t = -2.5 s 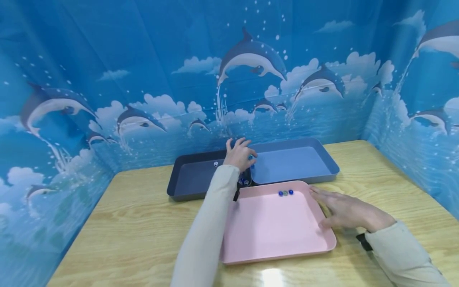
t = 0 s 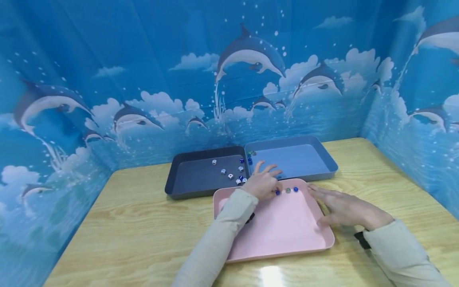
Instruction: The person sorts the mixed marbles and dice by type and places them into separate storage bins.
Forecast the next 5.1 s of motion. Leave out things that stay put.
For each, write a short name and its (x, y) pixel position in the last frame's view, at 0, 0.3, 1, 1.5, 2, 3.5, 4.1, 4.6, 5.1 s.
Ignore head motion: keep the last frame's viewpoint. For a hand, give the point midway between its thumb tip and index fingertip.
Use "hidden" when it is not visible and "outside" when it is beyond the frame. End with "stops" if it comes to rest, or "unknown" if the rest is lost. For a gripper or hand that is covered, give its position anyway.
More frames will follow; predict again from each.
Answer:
blue glass marble: (278, 193) (278, 192) (271, 168) (253, 156) (253, 156) hidden hidden hidden hidden
left hand: (279, 194) (279, 193) (272, 171) (258, 158) (258, 159) (273, 165) (291, 186) (289, 191) (289, 192)

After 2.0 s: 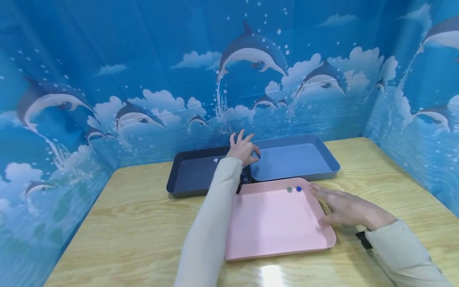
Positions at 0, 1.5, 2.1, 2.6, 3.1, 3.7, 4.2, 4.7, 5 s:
green glass marble: (289, 190) (289, 190) (289, 190) (290, 190) (289, 189) (287, 189) (285, 180) (275, 172) (264, 161)
left hand: (259, 158) (274, 164) (292, 186) (290, 190) (290, 191) (288, 191) (287, 183) (278, 175) (269, 166)

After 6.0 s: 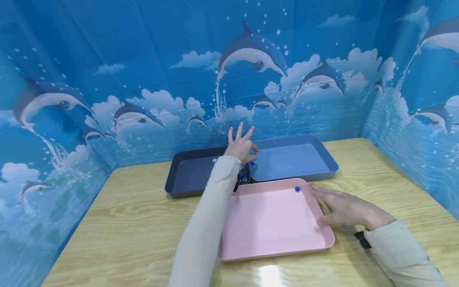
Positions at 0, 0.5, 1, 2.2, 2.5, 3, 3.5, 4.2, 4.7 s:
blue glass marble: (298, 189) (298, 189) (298, 189) (298, 189) (298, 189) (293, 189) (293, 178) (263, 151) (264, 151)
left hand: (258, 156) (257, 157) (267, 161) (294, 190) (295, 190) (295, 191) (294, 181) (267, 156) (267, 156)

